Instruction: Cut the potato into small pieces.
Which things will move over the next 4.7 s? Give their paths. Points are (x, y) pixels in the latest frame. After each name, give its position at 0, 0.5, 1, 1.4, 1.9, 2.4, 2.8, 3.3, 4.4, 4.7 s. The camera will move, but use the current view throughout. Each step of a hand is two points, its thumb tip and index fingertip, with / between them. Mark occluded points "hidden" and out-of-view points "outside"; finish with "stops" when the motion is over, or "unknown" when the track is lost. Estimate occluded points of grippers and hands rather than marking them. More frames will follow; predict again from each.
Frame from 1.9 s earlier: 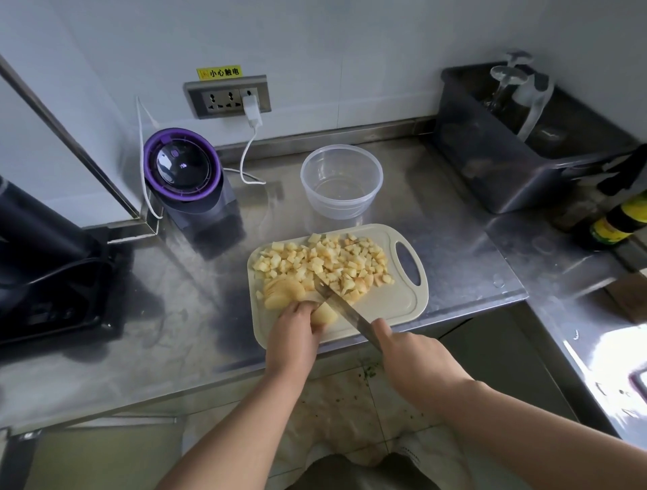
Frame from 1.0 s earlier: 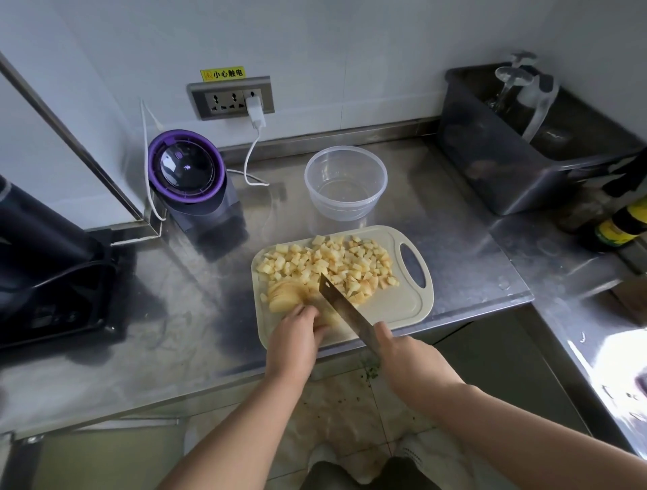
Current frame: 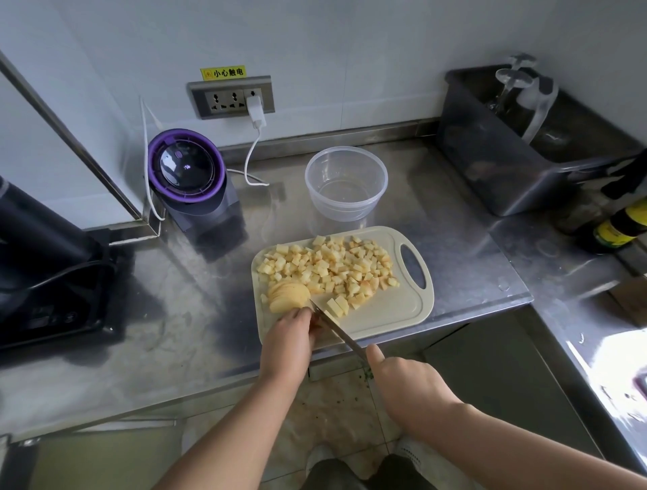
steel kitchen cleaver: (344, 336) (369, 320) (372, 303) (356, 302) (358, 306) (360, 305) (354, 327) (364, 318) (363, 318) (355, 315)
peeled potato slice: (331, 311) (337, 310) (345, 305) hidden hidden hidden hidden hidden hidden hidden
peeled potato slice: hidden hidden hidden (293, 298) (292, 300) (290, 310) (303, 322) (310, 320) (335, 310) (334, 313)
left hand: (312, 321)/(310, 310) (336, 310)/(329, 302) (304, 305)/(303, 294) (283, 308)/(276, 293) (286, 313)/(277, 298) (286, 312)/(281, 302) (309, 323)/(300, 322) (317, 334)/(303, 305) (336, 316)/(329, 310) (328, 311)/(325, 313)
right hand: (399, 377)/(368, 327) (412, 346)/(400, 335) (408, 329)/(401, 316) (386, 325)/(382, 314) (387, 325)/(383, 317) (388, 325)/(383, 312) (386, 346)/(378, 334) (399, 339)/(388, 330) (411, 348)/(388, 331) (409, 348)/(382, 331)

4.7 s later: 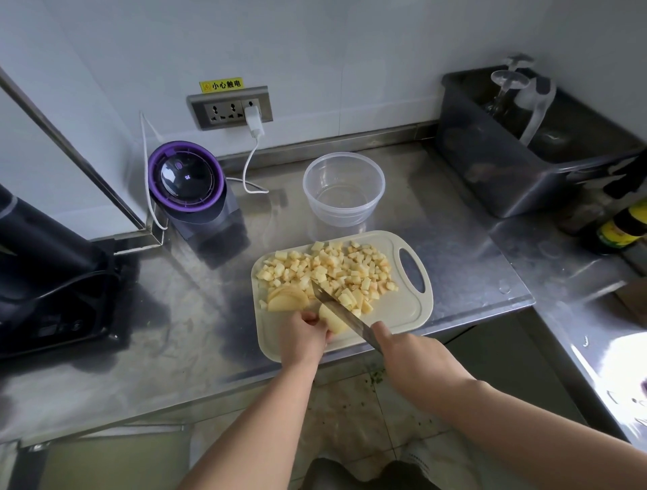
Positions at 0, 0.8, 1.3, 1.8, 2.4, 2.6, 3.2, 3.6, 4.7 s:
steel kitchen cleaver: (352, 320) (346, 321) (350, 325) (342, 328) (347, 330) (367, 341) (389, 291) (393, 295) (359, 325)
left hand: (326, 316)/(322, 319) (327, 320)/(327, 316) (325, 319)/(320, 318) (326, 319)/(324, 317) (322, 319)/(324, 316) (324, 321)/(321, 318) (321, 318)/(331, 292) (328, 321)/(327, 292) (329, 327)/(314, 310)
right hand: (405, 354)/(379, 337) (394, 356)/(365, 326) (400, 358)/(375, 336) (392, 362)/(365, 330) (396, 365)/(367, 334) (415, 367)/(387, 336) (428, 307)/(416, 294) (427, 312)/(417, 298) (409, 359)/(385, 344)

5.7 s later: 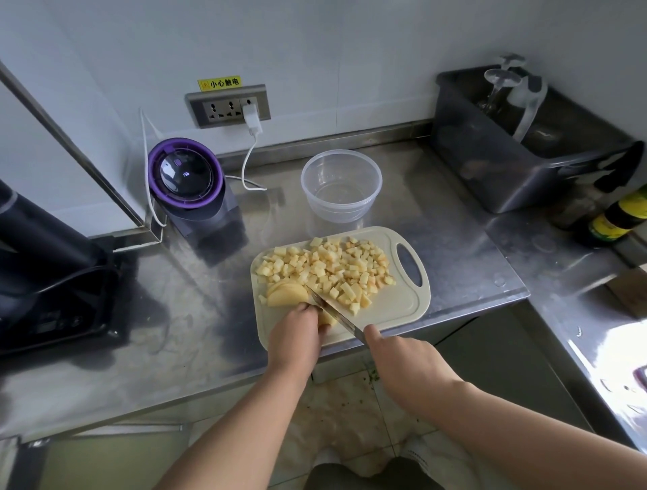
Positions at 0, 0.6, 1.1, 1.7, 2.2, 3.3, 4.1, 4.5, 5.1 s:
steel kitchen cleaver: (342, 319) (345, 321) (350, 320) (340, 326) (351, 321) (337, 329) (351, 317) (347, 326) (351, 308)
left hand: (328, 315)/(320, 309) (327, 314)/(318, 307) (320, 324)/(316, 305) (312, 325)/(310, 322) (321, 322)/(316, 305) (306, 319)/(308, 309) (299, 303)/(299, 301) (278, 301)/(284, 285) (280, 317)/(282, 297)
right hand: (395, 353)/(367, 328) (388, 353)/(361, 316) (397, 350)/(369, 317) (391, 360)/(360, 323) (388, 353)/(373, 328) (388, 359)/(357, 329) (395, 336)/(373, 321) (394, 325)/(370, 317) (385, 314)/(376, 308)

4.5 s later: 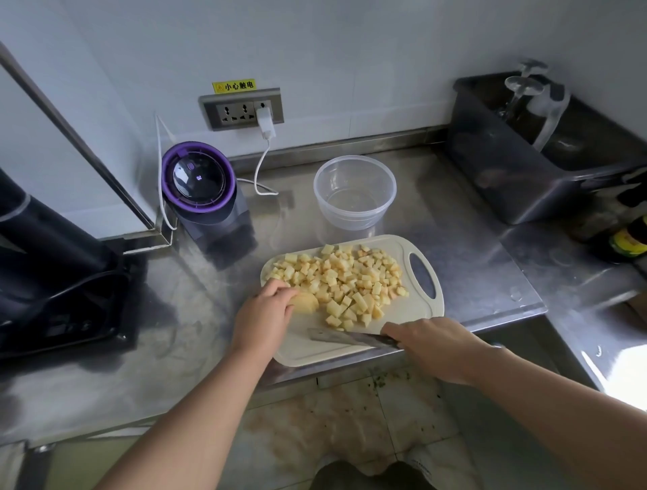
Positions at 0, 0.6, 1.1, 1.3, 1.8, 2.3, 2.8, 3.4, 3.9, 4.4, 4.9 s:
steel kitchen cleaver: (359, 338) (363, 319) (363, 318) (363, 318) (358, 321) (343, 332) (350, 326) (360, 304) (384, 279) (385, 277) (351, 322)
peeled potato slice: hidden (303, 304) (302, 304) (302, 305) (301, 323) (299, 337) hidden hidden (310, 346) (310, 346) (301, 335)
left hand: (288, 310)/(295, 294) (290, 326)/(292, 306) (286, 310)/(290, 300) (287, 304)/(298, 286) (293, 328)/(291, 322) (307, 352)/(286, 325) (311, 350)/(316, 340) (333, 328)/(334, 328) (340, 266)/(344, 259) (338, 272)/(346, 263) (285, 318)/(282, 312)
right hand: (408, 340)/(382, 330) (398, 328)/(389, 321) (395, 330)/(391, 326) (394, 330)/(389, 324) (392, 332)/(385, 326) (386, 352)/(369, 340) (387, 344)/(376, 332) (394, 319)/(392, 317) (413, 296)/(409, 291) (416, 292)/(411, 287) (383, 338)/(379, 331)

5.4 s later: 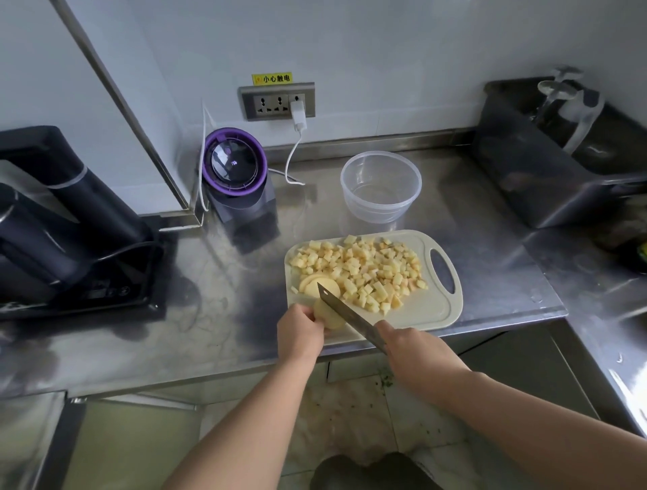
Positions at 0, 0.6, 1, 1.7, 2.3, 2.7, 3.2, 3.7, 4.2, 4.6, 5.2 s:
steel kitchen cleaver: (355, 319) (344, 314) (338, 316) (339, 317) (345, 314) (338, 320) (337, 321) (361, 297) (382, 289) (374, 304) (362, 320)
left hand: (319, 316)/(320, 316) (322, 320)/(319, 314) (322, 318)/(321, 313) (321, 318)/(320, 313) (322, 319)/(316, 313) (319, 319)/(316, 313) (316, 321)/(316, 312) (314, 319)/(312, 311) (318, 306)/(336, 294) (341, 325)/(331, 303) (341, 322)/(327, 306)
right hand: (403, 351)/(382, 338) (395, 346)/(370, 329) (391, 352)/(366, 335) (388, 351)/(365, 332) (393, 348)/(369, 329) (387, 355)/(361, 330) (380, 357)/(357, 332) (401, 331)/(386, 317) (414, 318)/(405, 302) (413, 330)/(399, 316) (415, 358)/(385, 333)

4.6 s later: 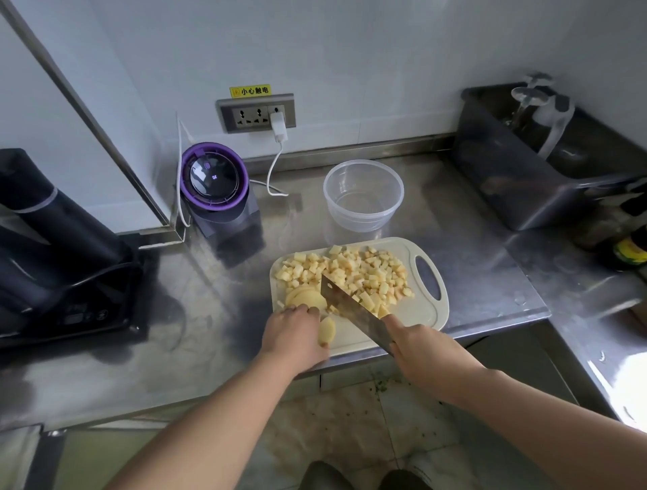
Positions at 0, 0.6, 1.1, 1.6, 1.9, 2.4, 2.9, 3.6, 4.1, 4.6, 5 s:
steel kitchen cleaver: (360, 316) (349, 333) (342, 334) (349, 336) (350, 335) (337, 342) (348, 341) (331, 346) (345, 345) (370, 315) (376, 307)
peeled potato slice: (325, 330) (323, 333) (324, 333) (323, 333) (321, 335) (323, 332) (322, 336) (324, 331) (329, 331) (335, 327) (344, 322)
left hand: (329, 339)/(318, 315) (329, 335)/(314, 319) (329, 334)/(312, 322) (329, 333)/(313, 320) (328, 340)/(312, 319) (322, 340)/(308, 329) (322, 341)/(311, 325) (312, 340)/(306, 332) (315, 338)/(310, 331) (336, 340)/(327, 322) (342, 325)/(336, 305)
right hand: (400, 341)/(386, 327) (403, 369)/(372, 346) (390, 372)/(364, 346) (394, 367)/(373, 346) (398, 371)/(375, 347) (387, 379)/(360, 343) (388, 374)/(371, 346) (383, 381)/(354, 345) (391, 373)/(370, 350) (403, 336)/(397, 330) (409, 330)/(401, 318)

